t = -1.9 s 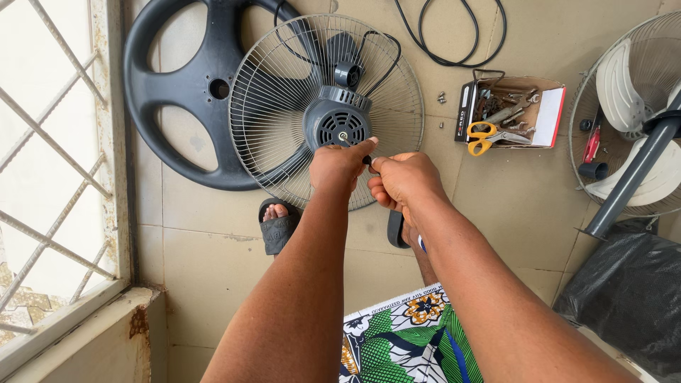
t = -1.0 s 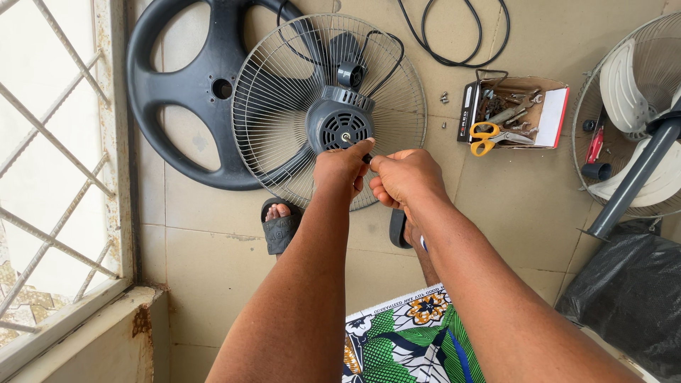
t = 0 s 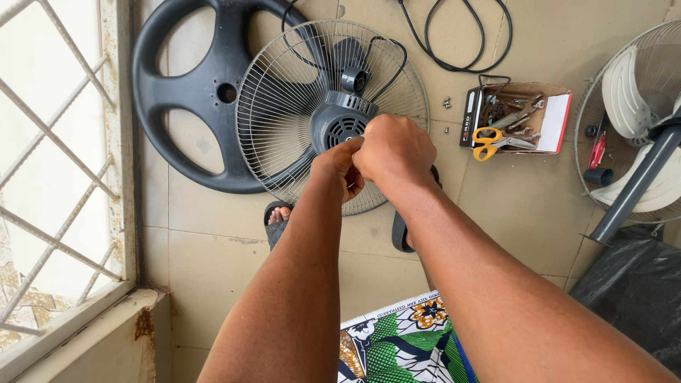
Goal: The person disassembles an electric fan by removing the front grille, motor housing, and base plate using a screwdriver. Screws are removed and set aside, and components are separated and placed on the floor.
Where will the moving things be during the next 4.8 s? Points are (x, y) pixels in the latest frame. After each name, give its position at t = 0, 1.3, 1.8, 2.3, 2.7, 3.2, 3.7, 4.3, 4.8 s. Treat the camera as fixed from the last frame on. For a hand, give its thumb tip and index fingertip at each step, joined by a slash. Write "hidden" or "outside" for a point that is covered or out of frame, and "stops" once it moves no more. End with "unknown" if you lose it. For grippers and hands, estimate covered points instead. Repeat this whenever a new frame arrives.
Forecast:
right hand: (367, 161)/(374, 151) (367, 145)/(363, 155) (364, 156)/(372, 147) (366, 149)/(370, 152) (363, 158)/(370, 151) (366, 141)/(371, 143) (361, 152)/(368, 152) (360, 157)/(356, 151) (370, 151)/(371, 149)

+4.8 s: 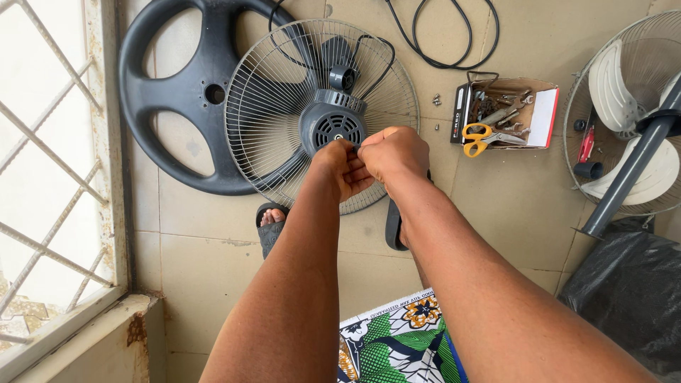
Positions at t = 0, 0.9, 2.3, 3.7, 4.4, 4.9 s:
black-handled screwdriver: (358, 149) (362, 150) (325, 169) (316, 158) stops
left hand: (351, 145)/(365, 152) (358, 137)/(367, 158) (320, 150)/(328, 157) (313, 138)/(320, 143) stops
right hand: (364, 154)/(365, 152) (374, 152)/(371, 148) (352, 130)/(355, 143) (350, 143)/(353, 133) (349, 132)/(354, 139) (347, 137)/(342, 135)

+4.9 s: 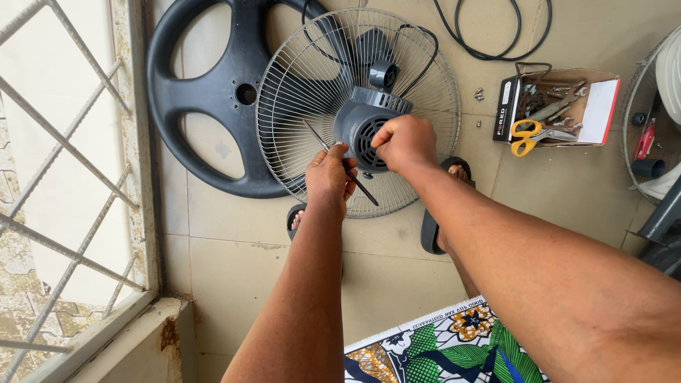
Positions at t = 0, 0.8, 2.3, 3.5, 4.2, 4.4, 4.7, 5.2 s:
fan motor with wire grille: (367, 119) (364, 121) (367, 123) (368, 123) (367, 123) (364, 122) (364, 122) (375, 142)
black-handled screwdriver: (345, 166) (344, 168) (342, 142) (341, 144) (342, 144) (339, 143) (339, 143) (334, 145)
left hand: (341, 146)/(345, 151) (340, 146)/(349, 150) (361, 153)/(342, 147) (359, 149)/(338, 144) (361, 151)/(336, 143) (359, 152)/(340, 147) (358, 152)/(340, 147) (350, 153)/(340, 149)
right hand: (377, 143)/(372, 142) (382, 154)/(381, 149) (380, 152)/(382, 159) (383, 148)/(372, 159) (377, 144)/(370, 156) (380, 162)/(391, 156) (372, 144)/(366, 155) (384, 146)/(373, 155)

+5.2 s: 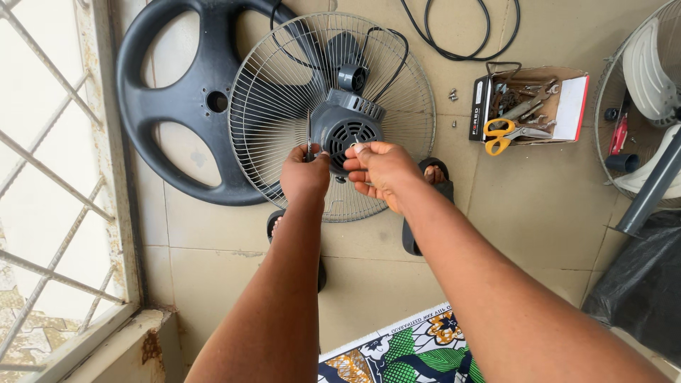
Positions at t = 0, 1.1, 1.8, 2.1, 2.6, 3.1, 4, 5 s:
fan motor with wire grille: (342, 120) (342, 120) (342, 120) (342, 120) (342, 120) (342, 120) (336, 135) (335, 132)
black-handled screwdriver: (310, 147) (463, 160) (467, 168) (472, 168) (433, 178) (401, 128) (369, 111) (390, 132)
long metal screw: (356, 144) (471, 170) (480, 190) (481, 189) (489, 169) stops
left hand: (326, 154)/(316, 150) (479, 157)/(475, 154) (479, 167)/(477, 164) (484, 166)/(483, 164) (443, 162)/(441, 163) (350, 166)/(343, 162) (346, 194)/(315, 162) (341, 200)/(329, 147)
right hand: (355, 145)/(345, 155) (490, 174)/(488, 177) (501, 191)/(499, 197) (506, 192)/(502, 202) (459, 182)/(450, 179) (385, 145)/(389, 144) (349, 128)/(366, 113) (313, 140)/(383, 125)

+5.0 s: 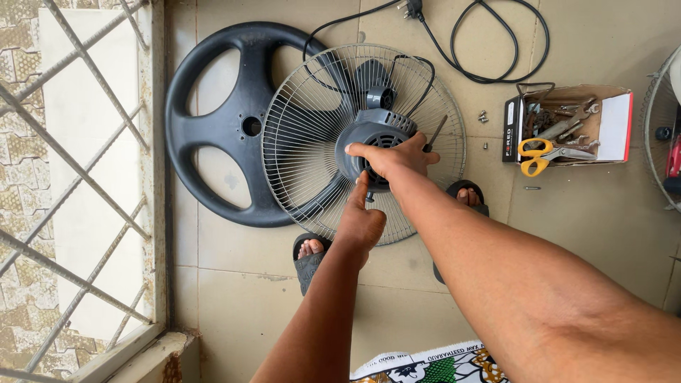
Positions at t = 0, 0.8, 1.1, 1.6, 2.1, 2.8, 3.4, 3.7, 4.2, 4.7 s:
fan motor with wire grille: (372, 145) (354, 151) (344, 154) (373, 130) (385, 161) (383, 157) (376, 185) (392, 193) (404, 176) (386, 186)
black-handled screwdriver: (430, 144) (439, 142) (432, 207) hidden hidden hidden (435, 155) (445, 150) (434, 153) (429, 162)
left hand: (378, 214)/(365, 160) (318, 153)/(314, 172) (303, 163)/(314, 165) (350, 141)/(338, 134) (391, 149)/(366, 163) (393, 125)/(326, 143) (310, 167)/(363, 177) (331, 185)/(371, 183) (379, 172)/(357, 162) (351, 194)/(348, 175)
right hand: (351, 152)/(421, 138) (365, 153)/(389, 155) (391, 143)/(382, 167) (472, 59)/(447, 117) (475, 118)/(451, 147) (468, 123)/(441, 137) (400, 202)/(401, 167) (400, 241)/(418, 176) (407, 243)/(414, 181) (389, 207)/(407, 180)

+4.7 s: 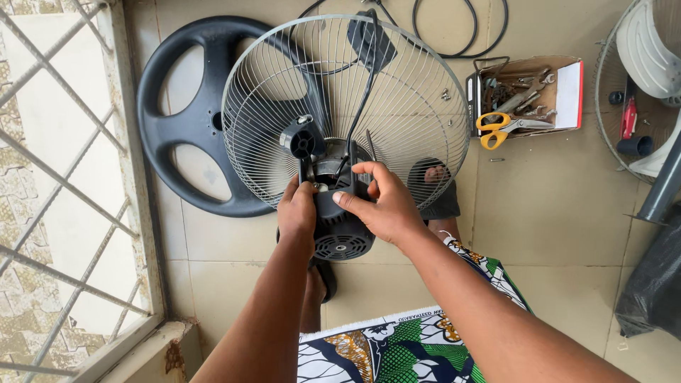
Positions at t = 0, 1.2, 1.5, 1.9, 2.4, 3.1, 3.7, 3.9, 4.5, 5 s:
fan motor with wire grille: (338, 181) (335, 149) (335, 147) (338, 150) (347, 150) (342, 151) (348, 135) (369, 112) (380, 102) (351, 119)
black-handled screwdriver: (372, 154) (383, 156) (383, 155) (390, 161) (360, 210) (354, 207) (365, 174) (392, 138) (393, 89) (365, 109)
left hand: (308, 191)/(308, 173) (321, 173)/(298, 151) (313, 163)/(293, 141) (314, 174)/(295, 130) (349, 159)/(328, 126) (329, 137)/(317, 109) (339, 109)/(293, 93) (314, 91)/(280, 104) (332, 129)/(341, 159) (296, 126)/(291, 171)
right hand: (339, 200)/(356, 173) (356, 177)/(372, 145) (357, 160)/(365, 142) (374, 173)/(376, 147) (362, 199)/(353, 197) (355, 193)/(348, 198) (370, 156)/(365, 161) (375, 129)/(376, 143) (352, 131)/(376, 126) (338, 162)/(343, 124)

